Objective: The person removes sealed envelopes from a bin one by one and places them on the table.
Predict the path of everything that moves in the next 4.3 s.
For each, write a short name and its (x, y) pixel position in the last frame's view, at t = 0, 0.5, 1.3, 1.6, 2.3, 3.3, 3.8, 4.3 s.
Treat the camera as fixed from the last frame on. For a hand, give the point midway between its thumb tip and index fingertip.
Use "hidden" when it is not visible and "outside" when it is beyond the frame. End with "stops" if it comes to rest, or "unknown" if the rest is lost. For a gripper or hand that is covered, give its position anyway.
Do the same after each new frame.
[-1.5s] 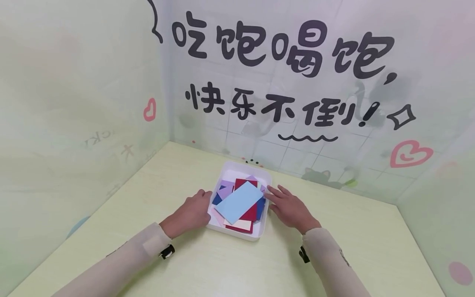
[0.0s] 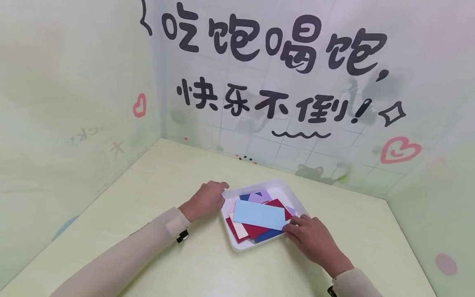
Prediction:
left hand: (219, 191) (226, 192) (230, 197) (230, 196) (229, 198) (226, 201) stops
right hand: (278, 235) (270, 247) (268, 252) (269, 249) (270, 241) (264, 230) stops

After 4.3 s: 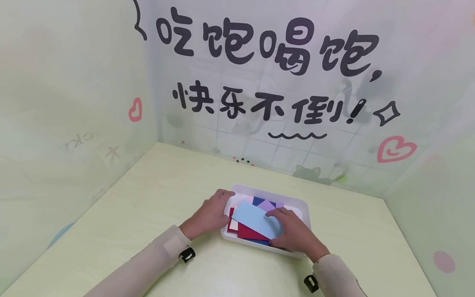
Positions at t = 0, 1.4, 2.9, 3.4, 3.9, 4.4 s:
light blue envelope: (259, 219) (304, 192) (316, 206) stops
right hand: (261, 229) (302, 207) (310, 213) (313, 209) (286, 210) (264, 235)

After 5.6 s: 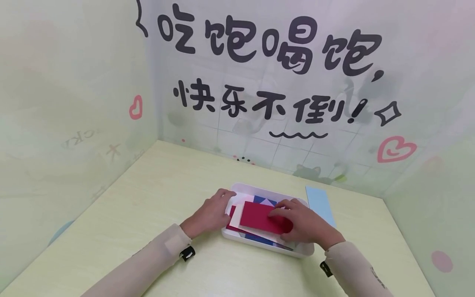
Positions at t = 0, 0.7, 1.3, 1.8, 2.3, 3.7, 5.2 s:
dark red envelope: (266, 218) (302, 197) (338, 201) (343, 209) (343, 211) stops
right hand: (268, 229) (301, 207) (332, 206) (335, 213) (333, 216) (270, 191) (242, 228)

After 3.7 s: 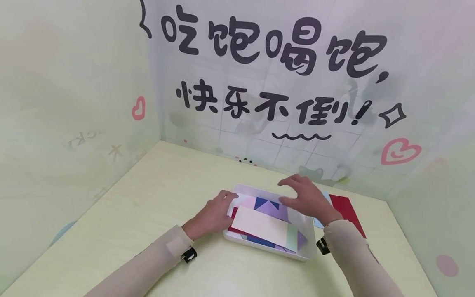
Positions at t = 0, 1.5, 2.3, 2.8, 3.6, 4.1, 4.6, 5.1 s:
cream envelope: (260, 226) (255, 224) (255, 223) (256, 224) (253, 225) (249, 225) (251, 218) (284, 198)
right hand: (272, 193) (244, 230) (246, 228) (244, 229) (239, 228) (234, 229) (237, 220) (269, 201)

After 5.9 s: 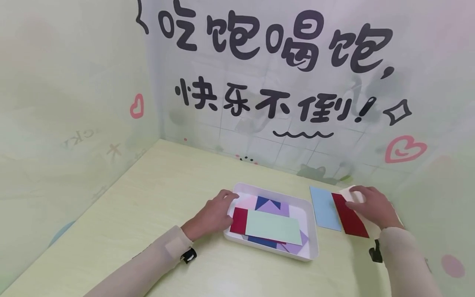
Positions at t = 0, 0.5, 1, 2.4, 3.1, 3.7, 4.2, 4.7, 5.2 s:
cream envelope: (361, 202) (376, 203) (377, 215) (379, 227) stops
pale green envelope: (273, 227) (273, 227) (273, 227) (273, 227) (273, 227) (265, 226) (264, 226) (263, 226) (272, 210)
right hand: (340, 198) (361, 200) (362, 210) (300, 182) (251, 220) (250, 232) (250, 232) (250, 230) (262, 218)

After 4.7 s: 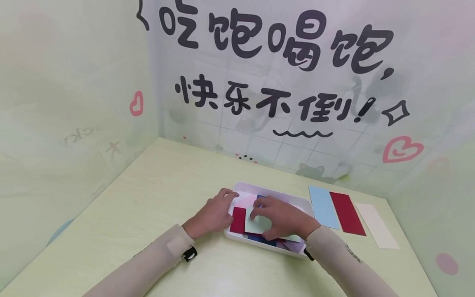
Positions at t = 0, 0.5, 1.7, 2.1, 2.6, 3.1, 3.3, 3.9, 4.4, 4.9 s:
pale green envelope: (265, 224) (276, 209) (342, 265) (338, 262) (338, 265) (336, 273) stops
dark red envelope: (238, 220) (238, 220) (238, 220) (238, 220) (238, 220) (238, 220) (238, 220) (238, 220) (257, 226) (256, 227)
right hand: (250, 229) (263, 217) (317, 242) (317, 240) (317, 240) (321, 226) (312, 218) (274, 212) (252, 227) (250, 231)

